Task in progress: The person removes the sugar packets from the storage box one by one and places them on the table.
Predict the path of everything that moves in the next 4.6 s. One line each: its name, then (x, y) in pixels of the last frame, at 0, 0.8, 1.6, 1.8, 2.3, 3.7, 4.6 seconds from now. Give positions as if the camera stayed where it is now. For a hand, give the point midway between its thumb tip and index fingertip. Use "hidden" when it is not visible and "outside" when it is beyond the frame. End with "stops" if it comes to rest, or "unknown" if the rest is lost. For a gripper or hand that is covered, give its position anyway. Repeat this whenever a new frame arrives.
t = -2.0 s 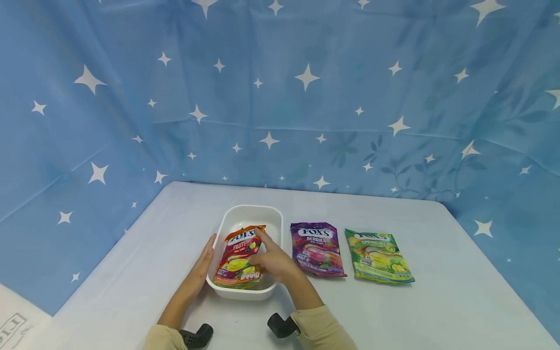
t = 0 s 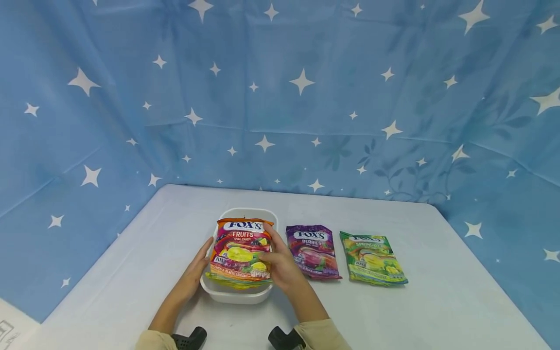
orange-red Fox's Fruits candy packet: (241, 253) (278, 276) (329, 310) (342, 321) (355, 324) stops
right hand: (264, 239) (299, 259) (350, 289) (363, 298) (377, 303) (375, 310) (377, 312)

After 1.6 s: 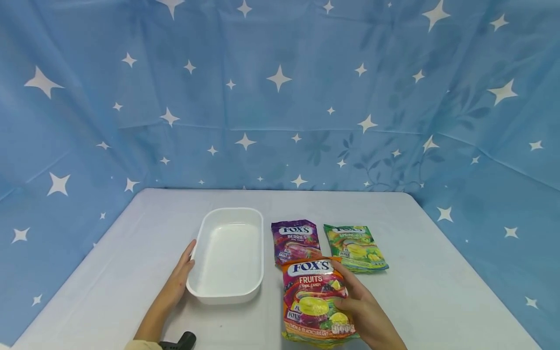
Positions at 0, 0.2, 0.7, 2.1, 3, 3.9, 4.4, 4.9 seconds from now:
orange-red Fox's Fruits candy packet: (317, 301) (329, 311) (342, 313) stops
right hand: (336, 279) (348, 286) (362, 291) (360, 297) (362, 299) (361, 303) stops

